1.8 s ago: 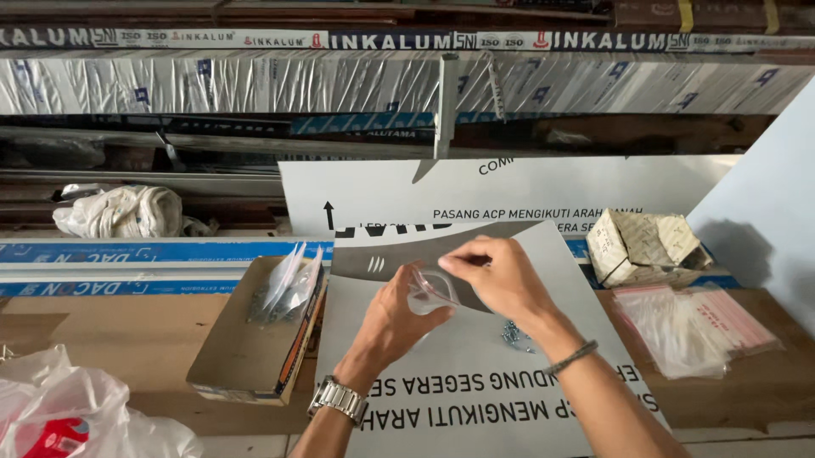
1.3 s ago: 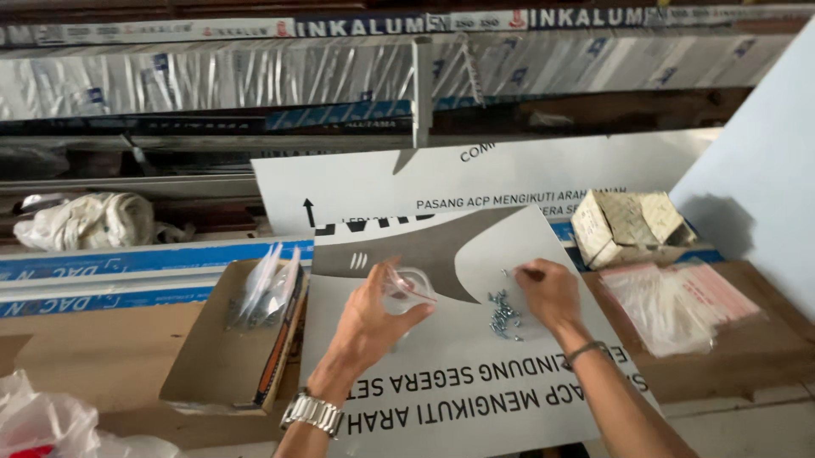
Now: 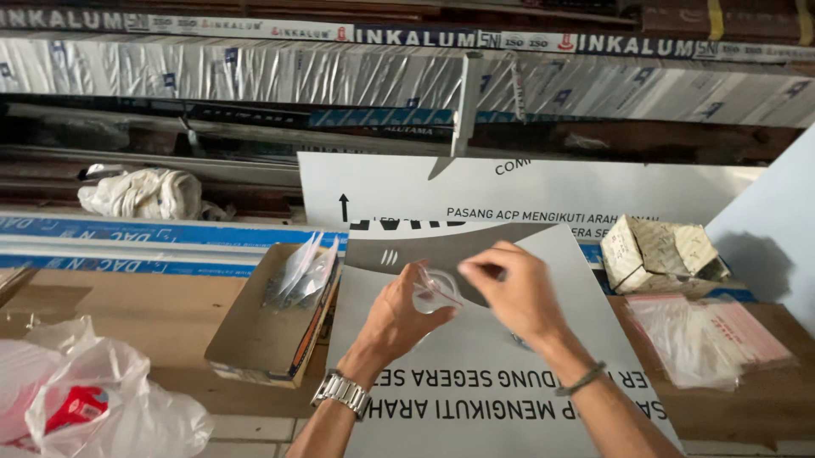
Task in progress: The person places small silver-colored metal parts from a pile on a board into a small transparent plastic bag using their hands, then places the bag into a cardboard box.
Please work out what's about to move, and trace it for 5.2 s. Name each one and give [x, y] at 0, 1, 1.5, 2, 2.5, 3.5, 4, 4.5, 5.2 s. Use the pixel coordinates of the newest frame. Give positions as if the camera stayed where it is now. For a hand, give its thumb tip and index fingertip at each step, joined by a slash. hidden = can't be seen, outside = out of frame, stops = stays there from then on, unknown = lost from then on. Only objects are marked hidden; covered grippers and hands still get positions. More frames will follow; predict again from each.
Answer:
small silver screw: hidden [540, 333] [492, 253] hidden hidden hidden hidden hidden hidden
right hand: [467, 270]/[463, 268] [542, 328]/[539, 321] [499, 262]/[492, 255] [533, 282]/[530, 274] [539, 337]/[540, 337] [484, 267]/[480, 259] [534, 358]/[535, 343] [540, 344]/[539, 339] [500, 275]/[497, 264]

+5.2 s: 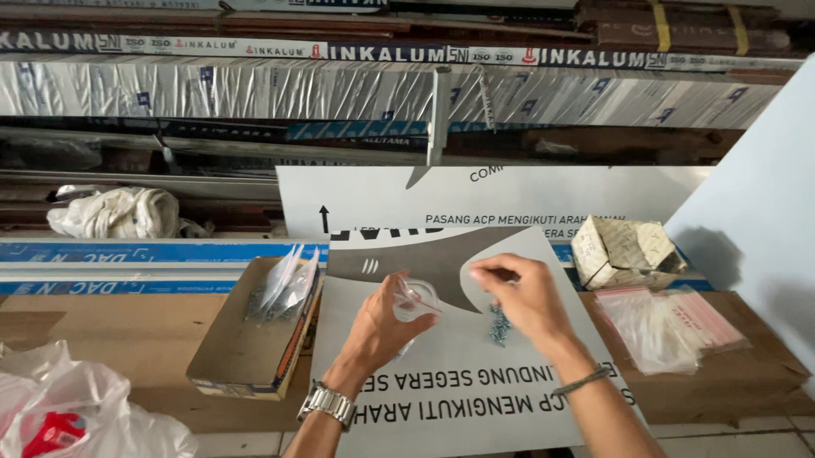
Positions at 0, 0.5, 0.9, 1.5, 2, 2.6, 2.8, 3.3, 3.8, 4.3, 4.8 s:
right hand: [474, 277]/[471, 267] [515, 315]/[516, 317] [510, 327]/[509, 325] [494, 276]/[488, 269] [481, 293]/[474, 284] [518, 327]/[509, 320] [519, 329]/[513, 327] [470, 283]/[467, 278] [489, 282]/[486, 274] [523, 313]/[517, 307] [522, 307]/[518, 307]

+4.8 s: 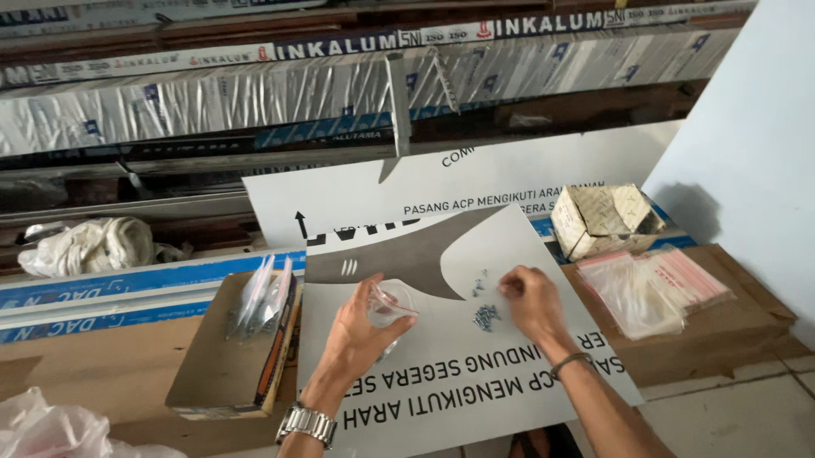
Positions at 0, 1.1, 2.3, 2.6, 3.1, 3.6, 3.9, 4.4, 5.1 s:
small clear zip bag: [391, 307] [390, 306] [387, 306] [381, 306] [384, 308] [387, 308] [386, 308] [369, 305] [373, 304]
left hand: [412, 318]/[383, 278] [409, 319]/[381, 277] [409, 325]/[378, 280] [404, 319]/[375, 279] [406, 322]/[376, 282] [408, 324]/[381, 284] [407, 328]/[377, 284] [391, 319]/[360, 275] [392, 320]/[362, 276]
right hand: [503, 287]/[500, 288] [480, 269]/[482, 272] [468, 263]/[466, 256] [479, 278]/[482, 280] [475, 285]/[480, 289] [423, 245]/[428, 244] [423, 259]/[426, 259] [477, 285]/[478, 281] [421, 258]/[425, 252]

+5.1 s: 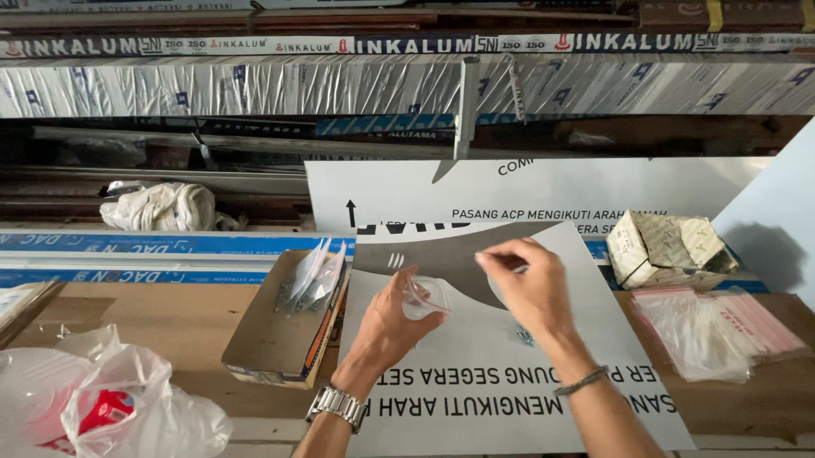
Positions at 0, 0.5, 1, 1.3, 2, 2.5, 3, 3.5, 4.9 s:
small silver screw: hidden hidden hidden [539, 328] [442, 274] hidden hidden hidden hidden
left hand: [444, 319]/[417, 272] [444, 321]/[417, 270] [445, 313]/[419, 270] [444, 313]/[418, 271] [446, 321]/[421, 272] [446, 316]/[420, 271] [447, 316]/[420, 270] [446, 321]/[419, 271] [456, 330]/[425, 279]
right hand: [480, 262]/[484, 257] [531, 293]/[532, 291] [539, 335]/[533, 322] [545, 335]/[543, 330] [452, 273]/[447, 269] [563, 324]/[555, 321] [549, 340]/[552, 340] [502, 283]/[500, 278] [552, 334]/[552, 326]

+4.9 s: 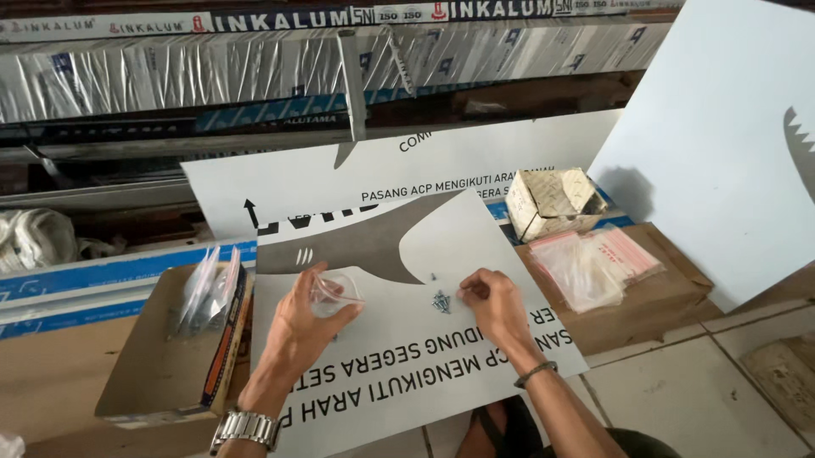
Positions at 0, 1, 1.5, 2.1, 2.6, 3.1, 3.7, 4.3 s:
small silver screw: [433, 276] [433, 276] [431, 279] [393, 251] hidden hidden hidden hidden
right hand: [462, 296]/[461, 289] [446, 255]/[445, 250] [432, 280]/[435, 279] [397, 256]/[401, 251] [416, 264]/[417, 261] [442, 309]/[447, 307] [457, 306]/[458, 310] [352, 266]/[346, 271]

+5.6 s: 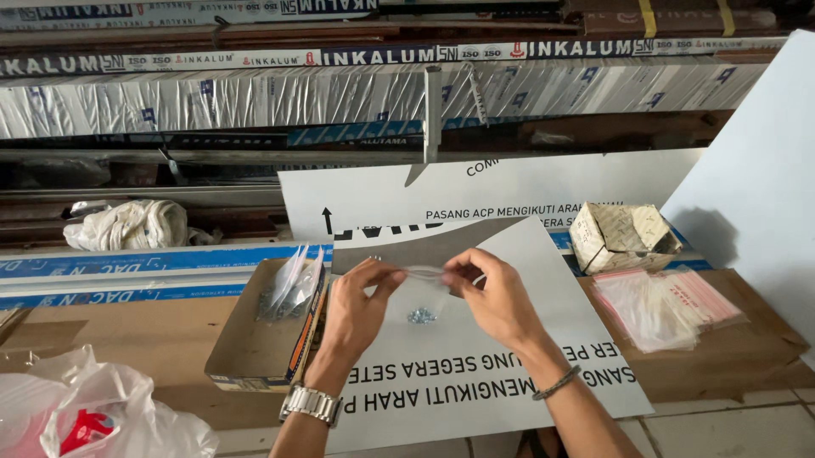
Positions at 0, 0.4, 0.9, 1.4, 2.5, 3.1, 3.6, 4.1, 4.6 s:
small clear zip bag: [422, 295] [430, 310] [430, 325] [431, 324] [426, 310] [393, 292] [263, 255] [234, 280] [264, 282]
left hand: [404, 272]/[406, 276] [416, 284]/[416, 286] [425, 298]/[428, 303] [422, 301]/[428, 301] [412, 284]/[400, 297] [388, 289]/[366, 294] [252, 232]/[236, 255] [203, 264]/[200, 265] [272, 262]/[252, 273]
right hand: [442, 278]/[443, 274] [451, 284]/[458, 287] [444, 295]/[442, 303] [442, 306]/[445, 301] [443, 309]/[455, 317] [494, 344]/[505, 331] [516, 350]/[518, 351] stops

